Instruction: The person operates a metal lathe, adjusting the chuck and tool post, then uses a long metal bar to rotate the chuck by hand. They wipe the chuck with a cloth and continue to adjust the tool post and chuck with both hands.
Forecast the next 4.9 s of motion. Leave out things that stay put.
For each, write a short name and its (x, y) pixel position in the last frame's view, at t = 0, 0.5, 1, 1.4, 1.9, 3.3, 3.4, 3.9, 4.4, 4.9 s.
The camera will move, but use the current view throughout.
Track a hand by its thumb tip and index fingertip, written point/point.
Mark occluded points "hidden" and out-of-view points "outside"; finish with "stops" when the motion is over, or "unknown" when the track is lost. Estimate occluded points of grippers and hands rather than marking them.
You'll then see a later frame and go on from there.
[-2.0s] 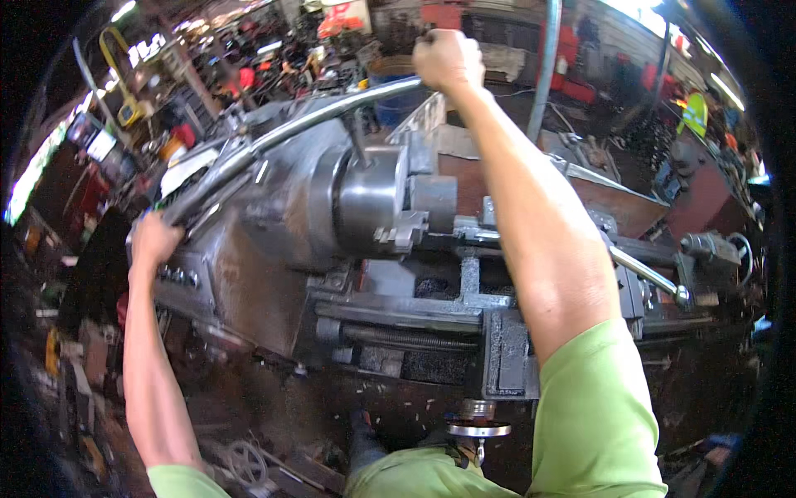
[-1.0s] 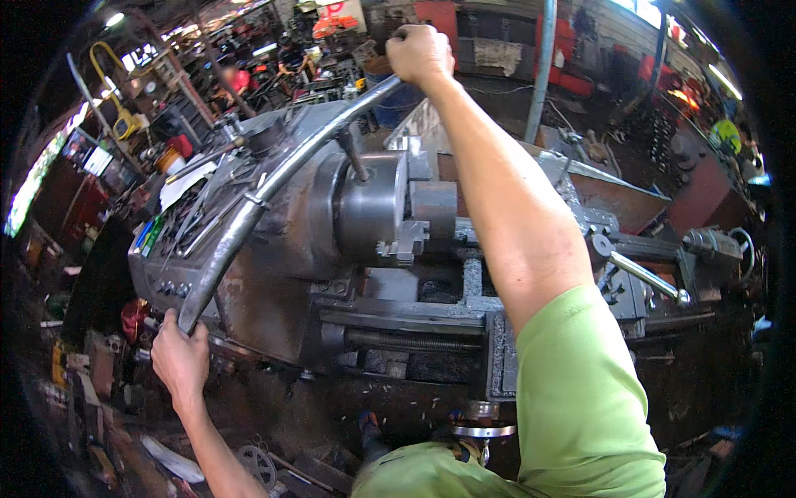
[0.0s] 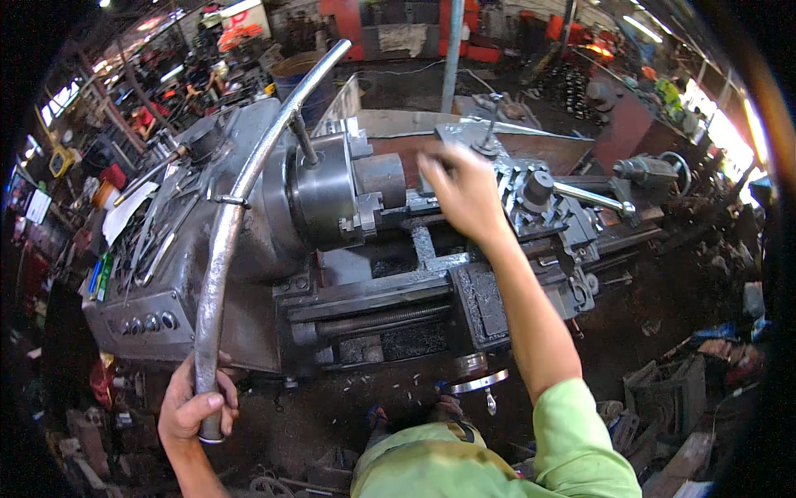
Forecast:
steel extension pipe: (213, 305) (210, 311) (217, 318) (246, 324) (277, 332) (366, 446) (371, 439) (385, 353) (383, 355) (377, 359)
left hand: (217, 400)/(219, 354) (191, 384)/(225, 337) (200, 392)/(231, 340) (249, 402)/(264, 345) (299, 406)/(301, 347) (377, 461)/(366, 458) (383, 456)/(372, 453) (373, 364)/(368, 357) (374, 368)/(367, 359) (339, 420)/(333, 412)
right hand: (425, 164)/(426, 151) (483, 304)/(477, 296) (490, 309)/(485, 303) (488, 315)/(484, 306) (481, 322)/(478, 315) (470, 354)/(463, 349) (465, 356)/(458, 349) (501, 449)/(500, 446) outside (492, 482)/(503, 486)

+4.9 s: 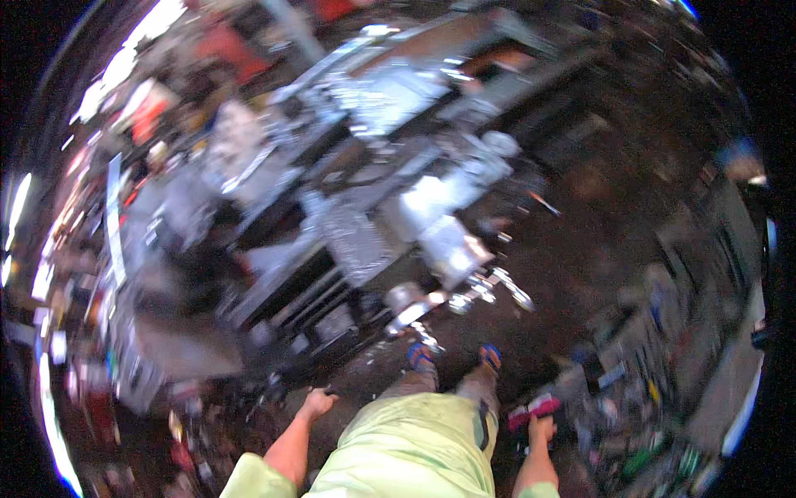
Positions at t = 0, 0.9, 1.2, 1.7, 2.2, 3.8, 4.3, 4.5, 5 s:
T-handle steel chuck key: (116, 214) (116, 214) (116, 214) (115, 213) (117, 212) hidden hidden (267, 64) (273, 60)
steel extension pipe: (362, 324) (334, 342) stops
pink, black and white cloth: (535, 410) (560, 275) (369, 132) (241, 176) (232, 196) (411, 300) (555, 465) (596, 433) (659, 421)
left hand: (335, 396)/(332, 390) (285, 346)/(285, 333) (139, 308)/(134, 295) (130, 251)/(129, 244) (160, 231)/(154, 222) unknown
right hand: (531, 414)/(548, 415) (612, 305)/(611, 279) (356, 123)/(356, 103) (220, 159)/(242, 149) (214, 175)/(238, 158) (404, 323)/(461, 287) (550, 397)/(563, 400) (553, 391)/(569, 392) (601, 394)/(609, 396)

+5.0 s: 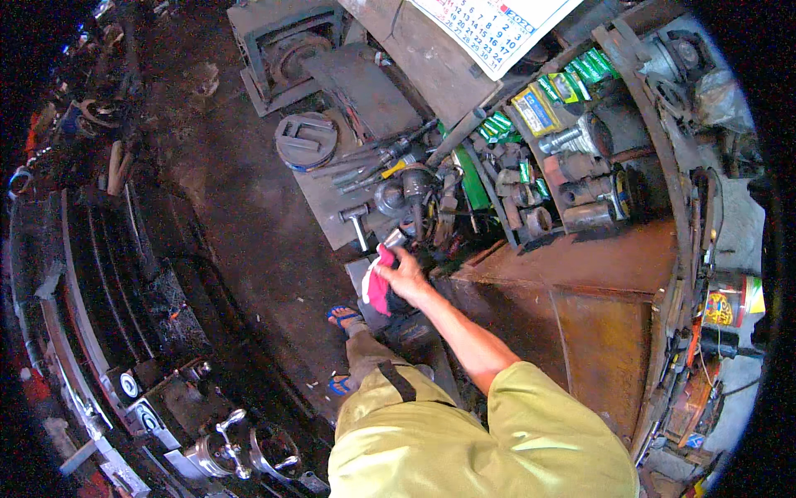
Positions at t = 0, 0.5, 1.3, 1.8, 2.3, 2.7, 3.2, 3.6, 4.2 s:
pink, black and white cloth: (382, 285) (416, 240) (358, 293) (346, 376) (359, 489) (369, 486) (442, 477) (479, 469) (473, 471)
left hand: (115, 485)/(111, 489) (109, 481)/(98, 478) outside (437, 454)/(439, 451) (447, 451)/(447, 445) (437, 397)/(436, 386) (418, 387)/(410, 380) (414, 400)/(405, 389) (432, 431)/(446, 427)
right hand: (375, 269)/(384, 250) (410, 222)/(421, 203) (341, 295)/(332, 277) (339, 390)/(313, 379) outside (380, 495)/outside (451, 481)/(453, 485) (481, 466)/(492, 472) (433, 486)/(438, 486)

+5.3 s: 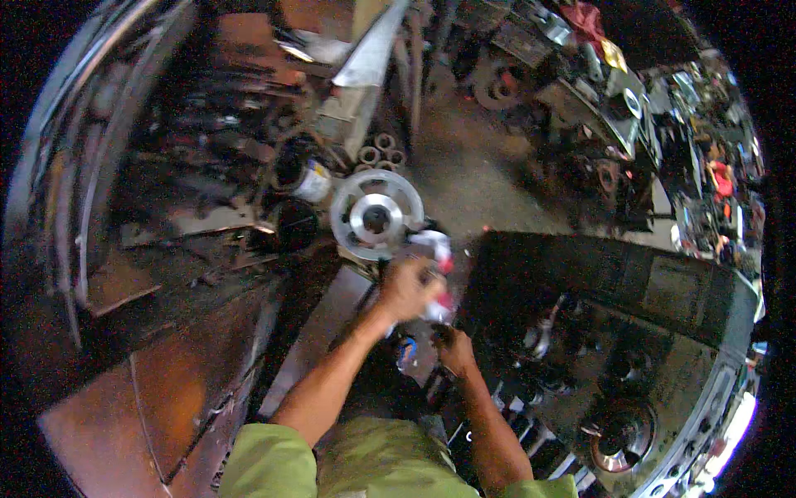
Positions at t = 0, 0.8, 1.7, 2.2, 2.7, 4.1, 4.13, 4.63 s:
pink, black and white cloth: (432, 274) (452, 412) (356, 469) (288, 444) hidden hidden hidden hidden
short shiny steel pin: hidden (424, 402) (438, 308) (447, 425) outside (420, 474) (420, 474) outside
long rusty metal rod: (378, 294) (378, 294) hidden hidden hidden (367, 258) (366, 256) (385, 275)
left hand: (438, 284)/(431, 275) (435, 426)/(442, 409) (424, 310)/(422, 298) (435, 423)/(435, 418) outside (359, 298)/(348, 286) (359, 293)/(348, 283) (383, 289)/(379, 298)
right hand: (435, 338)/(435, 329) (461, 420)/(461, 388) (347, 463)/(345, 460) (277, 437)/(273, 432) outside/(383, 493) (410, 479)/(416, 477) (410, 479)/(415, 478) outside

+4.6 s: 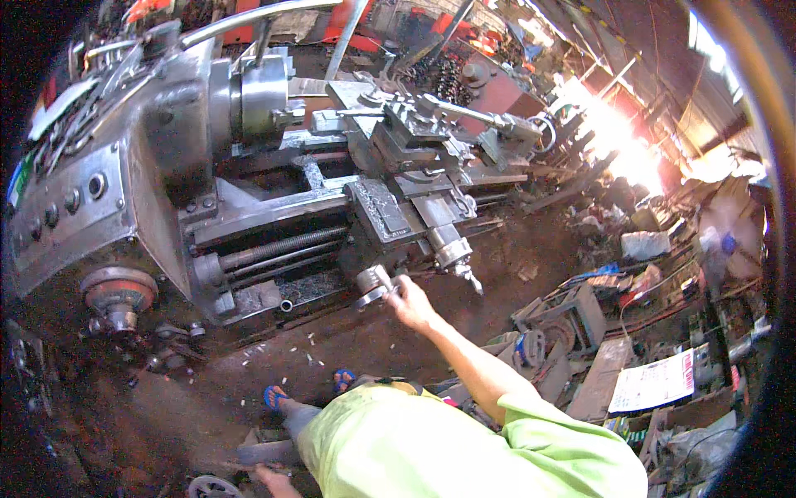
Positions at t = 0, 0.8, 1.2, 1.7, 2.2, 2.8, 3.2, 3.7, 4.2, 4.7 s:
T-handle steel chuck key: (259, 17) (259, 17) (259, 17) (259, 17) (259, 17) (259, 17) (243, 21) (194, 35) (169, 97) (215, 245)
short shiny steel pin: (391, 290) (414, 206) (432, 200) stops
long rusty metal rod: (246, 468) (276, 397) (324, 336) (371, 233) (371, 216) (377, 221) stops
round steel lathe chuck: (261, 100) (261, 100) (261, 100) (261, 100) (261, 100) (261, 100) (279, 96) (243, 97) (248, 98) (237, 106)
left hand: (256, 460)/(264, 456) (291, 432)/(279, 433) (316, 375)/(302, 370) (327, 229)/(325, 206) (290, 290)/(286, 280) outside (349, 48)/(333, 36) (241, 19)/(234, 8) (245, 61)/(235, 60) (260, 212)/(257, 203)
right hand: (385, 296)/(391, 284) (426, 215)/(426, 198) (422, 242)/(421, 219) (392, 275)/(396, 264) (379, 256)/(389, 241) (457, 98)/(464, 98) (446, 102)/(450, 115) stops

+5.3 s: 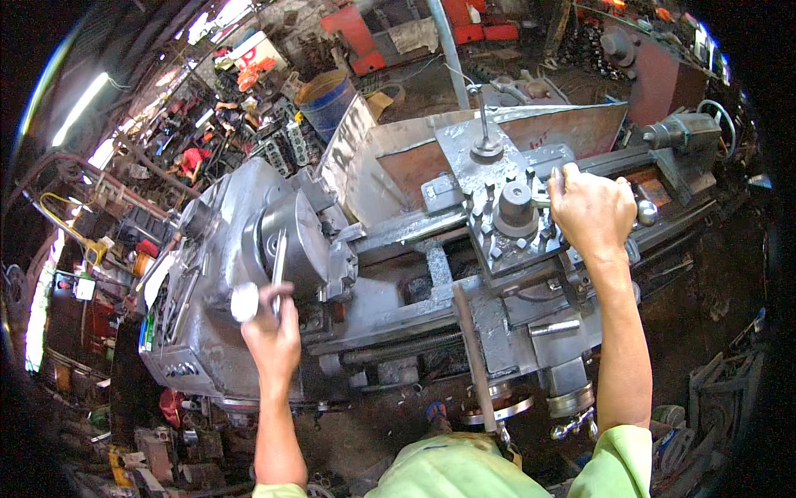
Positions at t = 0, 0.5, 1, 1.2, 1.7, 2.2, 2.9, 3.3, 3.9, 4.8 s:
T-handle steel chuck key: (265, 295) (261, 233) (274, 390) (280, 394) (314, 377) (383, 389) (404, 394) (419, 406) (420, 413) (431, 456)
left hand: (287, 299)/(285, 287) (275, 265)/(275, 255) (274, 383)/(273, 373) (282, 394)/(281, 384) (347, 410)/(351, 405) (377, 425)/(378, 422) (413, 440)/(410, 435) (413, 434)/(410, 428) (432, 448)/(422, 442) (433, 483)/(419, 479)
right hand: (558, 173)/(573, 186) (551, 172)/(566, 178) (326, 278)/(345, 275) (327, 283)/(342, 276) (371, 423)/(381, 407) outside (556, 494)/(553, 495) outside (610, 491)/(609, 490) (628, 492)/(640, 486)

